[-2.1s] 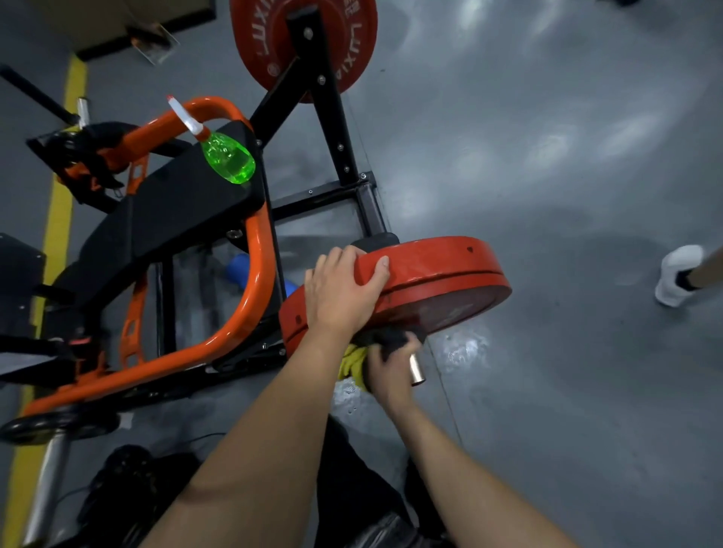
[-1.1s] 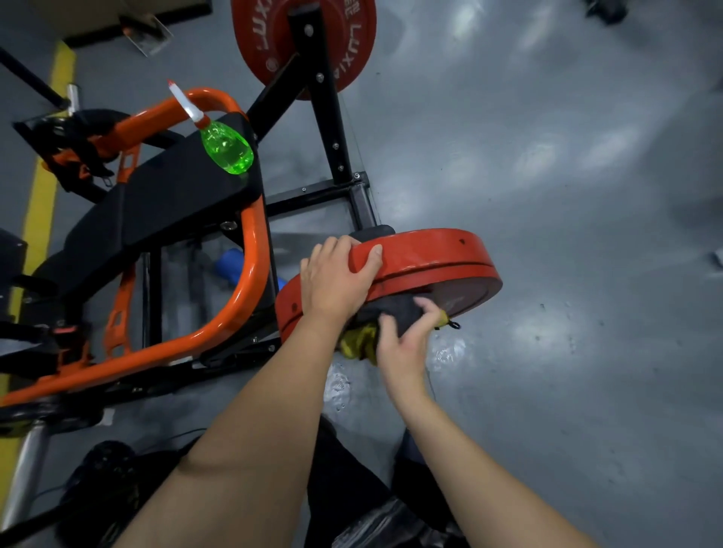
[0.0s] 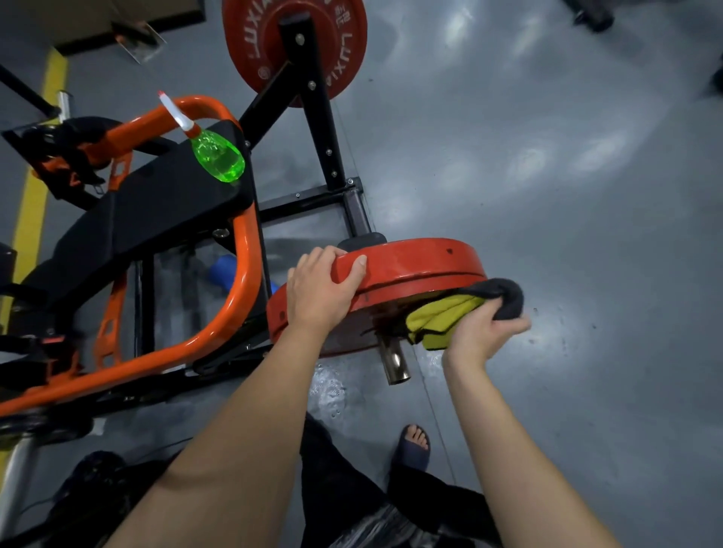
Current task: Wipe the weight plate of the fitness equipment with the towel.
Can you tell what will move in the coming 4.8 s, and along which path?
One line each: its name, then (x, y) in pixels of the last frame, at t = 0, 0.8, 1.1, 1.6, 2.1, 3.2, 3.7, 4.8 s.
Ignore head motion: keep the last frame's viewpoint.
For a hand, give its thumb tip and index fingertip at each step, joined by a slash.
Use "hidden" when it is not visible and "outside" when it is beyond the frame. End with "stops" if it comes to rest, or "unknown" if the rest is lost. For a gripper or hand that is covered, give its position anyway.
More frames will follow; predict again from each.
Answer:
yellow and dark gray towel: (458, 311) (447, 311) (367, 336) (396, 343) (405, 329) (385, 328) (463, 306) (428, 323)
left hand: (361, 256)/(347, 262) (358, 257)/(345, 262) (356, 256)/(345, 263) (349, 259)/(339, 265) (333, 264)/(327, 272) (351, 247)/(344, 236) (374, 251)/(365, 253) (371, 251)/(361, 254)
right hand: (496, 299)/(509, 304) (482, 294)/(491, 301) (388, 321)/(410, 313) (416, 322)/(440, 316) (426, 306)/(449, 299) (374, 331)/(400, 310) (475, 291)/(498, 296) (433, 313)/(462, 305)

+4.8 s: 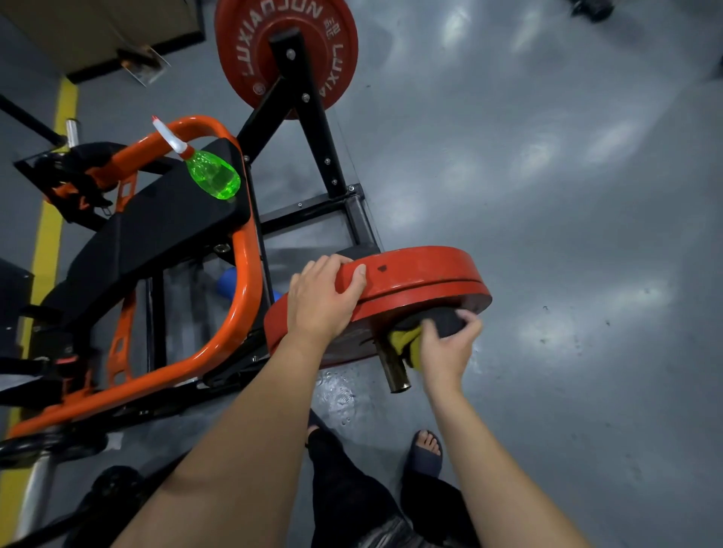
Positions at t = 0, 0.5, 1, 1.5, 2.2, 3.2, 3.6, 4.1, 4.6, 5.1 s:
yellow and dark gray towel: (423, 332) (373, 340) (380, 335) (398, 333) (380, 337) (362, 344) (408, 324) (407, 344) (365, 352) (407, 327)
left hand: (359, 264)/(352, 267) (359, 264)/(351, 268) (357, 265)/(350, 268) (355, 266)/(349, 269) (328, 277)/(327, 279) (352, 260)/(351, 272) (354, 257)/(351, 271) (352, 259)/(349, 272) (351, 259)/(348, 272) (342, 264)/(342, 275)
right hand: (428, 322)/(456, 313) (374, 335)/(400, 320) (356, 345)/(385, 326) (382, 332)/(408, 320) (367, 340)/(396, 324) (336, 365)/(356, 337) (386, 323)/(418, 314) (440, 311)/(463, 316) (365, 343)/(386, 332) (422, 312)/(444, 307)

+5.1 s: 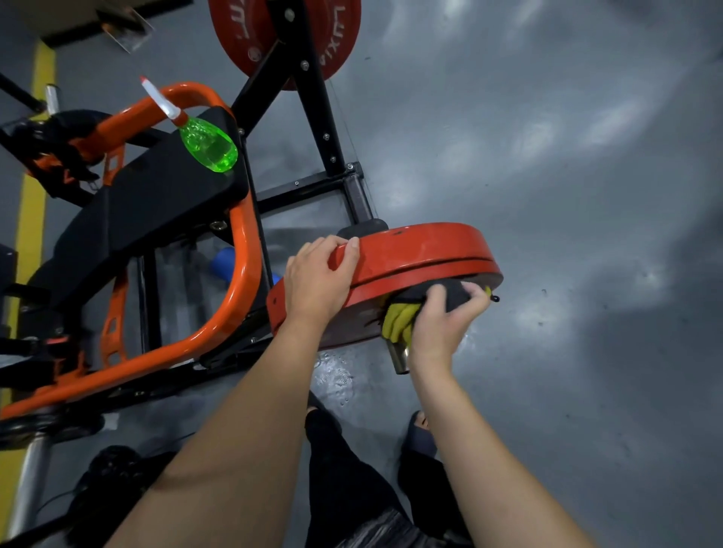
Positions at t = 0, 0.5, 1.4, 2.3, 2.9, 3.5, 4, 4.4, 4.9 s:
yellow and dark gray towel: (420, 306) (421, 319) (463, 292) (384, 315) (398, 317) (424, 303) (442, 305) (390, 313) (409, 304)
left hand: (353, 240)/(351, 251) (307, 253)/(316, 272) (380, 223)/(371, 245) (367, 228)/(359, 251) (360, 232)/(355, 254) (324, 244)/(329, 266) (294, 253)/(300, 264) (380, 222)/(366, 244) (377, 220)/(363, 243)
right hand: (438, 290)/(459, 285) (458, 286)/(472, 284) (464, 280)/(488, 279) (366, 320)/(393, 301) (391, 314)/(417, 308) (398, 305)/(431, 294) (463, 280)/(488, 279) (368, 317)/(402, 304) (385, 307)/(411, 299)

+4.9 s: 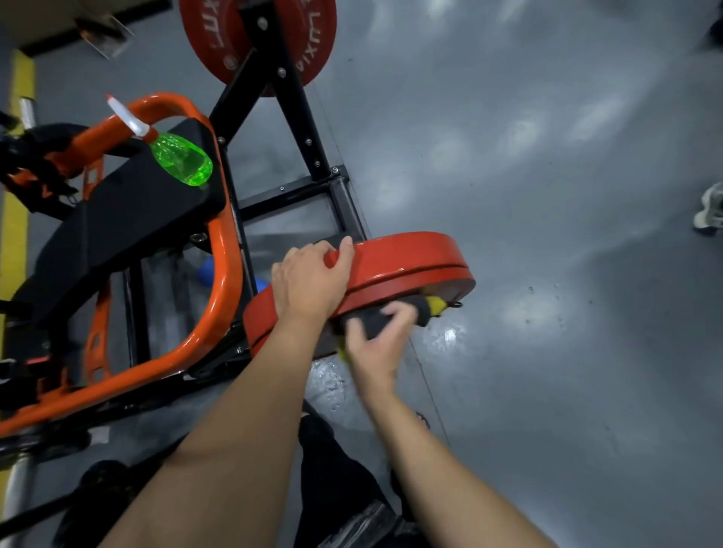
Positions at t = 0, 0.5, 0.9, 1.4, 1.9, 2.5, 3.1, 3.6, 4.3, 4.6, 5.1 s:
yellow and dark gray towel: (378, 319) (431, 310) (360, 332) (370, 344) (353, 336) (398, 314) (362, 329) (387, 321) (363, 334) (378, 337) (375, 323)
red weight plate: (361, 288) (358, 291) (358, 289) (363, 293) (348, 297) (354, 295) (356, 294) (355, 294) (354, 298) (347, 299) (351, 293)
left hand: (344, 236)/(334, 258) (342, 238)/(331, 258) (332, 241)/(326, 267) (289, 259)/(288, 291) (295, 252)/(296, 252) (353, 245)/(344, 254) (342, 249)/(337, 257) (334, 253)/(331, 260) (260, 284)/(269, 306) (276, 268)/(272, 259) (363, 248)/(349, 255)
right hand: (355, 322)/(380, 313) (454, 289)/(467, 295) (390, 313)/(413, 302) (405, 312)/(409, 318) (336, 335)/(359, 325) (404, 299)/(430, 297) (346, 333)/(375, 315) (366, 319)/(396, 308) (323, 350)/(348, 327) (388, 320)/(420, 311) (390, 309)/(422, 292)

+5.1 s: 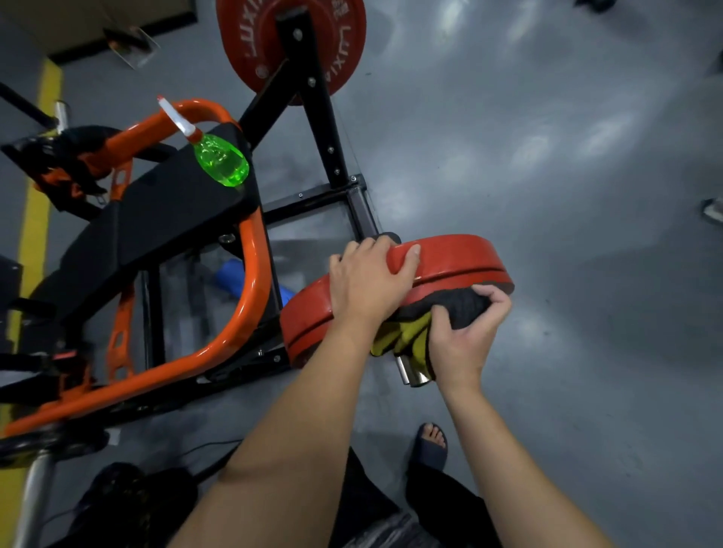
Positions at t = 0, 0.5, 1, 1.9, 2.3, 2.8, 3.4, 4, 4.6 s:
yellow and dark gray towel: (425, 322) (414, 326) (392, 338) (435, 334) (397, 338) (411, 330) (417, 329) (448, 318) (475, 310)
left hand: (414, 247)/(395, 255) (405, 249)/(390, 252) (405, 248)/(390, 253) (402, 247)/(388, 251) (400, 247)/(389, 251) (398, 247)/(386, 251) (386, 251)/(380, 253) (311, 276)/(321, 286) (421, 241)/(405, 248)
right hand: (441, 308)/(475, 292) (394, 337)/(431, 315) (366, 355)/(394, 331) (457, 313)/(487, 303) (388, 338)/(421, 323) (382, 341)/(415, 321) (410, 326)/(446, 315) (420, 325)/(453, 310) (461, 311)/(489, 299)

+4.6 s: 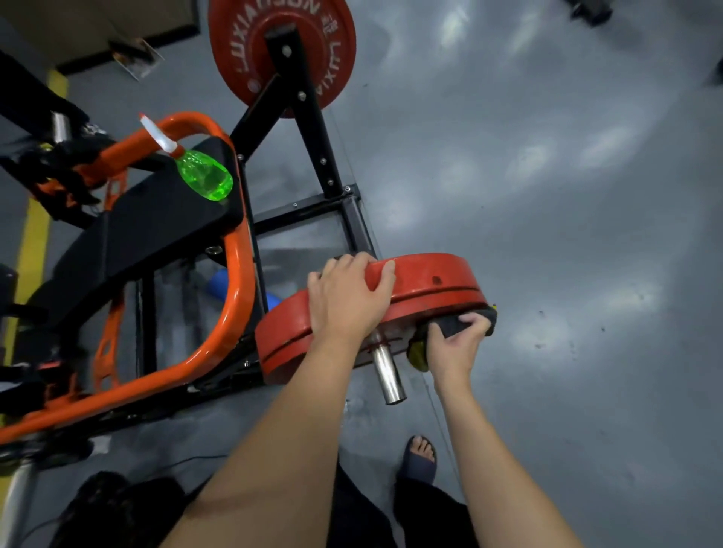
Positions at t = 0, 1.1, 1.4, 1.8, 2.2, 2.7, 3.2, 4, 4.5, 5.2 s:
yellow and dark gray towel: (445, 330) (406, 343) (428, 341) (420, 343) (415, 364) (403, 362) (339, 303) (466, 226) (423, 165) (398, 100)
red weight plate: (373, 313) (373, 312) (373, 313) (374, 311) (375, 311) (371, 318) (396, 317) stops
left hand: (387, 262)/(374, 267) (319, 283)/(325, 281) (316, 283)/(322, 287) (302, 295)/(308, 295) (265, 310)/(276, 337) (282, 322)/(280, 305) (315, 247)/(361, 264) (431, 119)/(406, 160) (336, 128)/(377, 115) (348, 18)/(344, 84)
right hand: (431, 330)/(460, 319) (404, 340)/(434, 325) (429, 326)/(456, 316) (436, 322)/(463, 315) (414, 347)/(432, 339) (396, 350)/(420, 321) (335, 250)/(354, 211) (451, 177)/(418, 164) (375, 118)/(392, 124) (359, 81)/(338, 101)

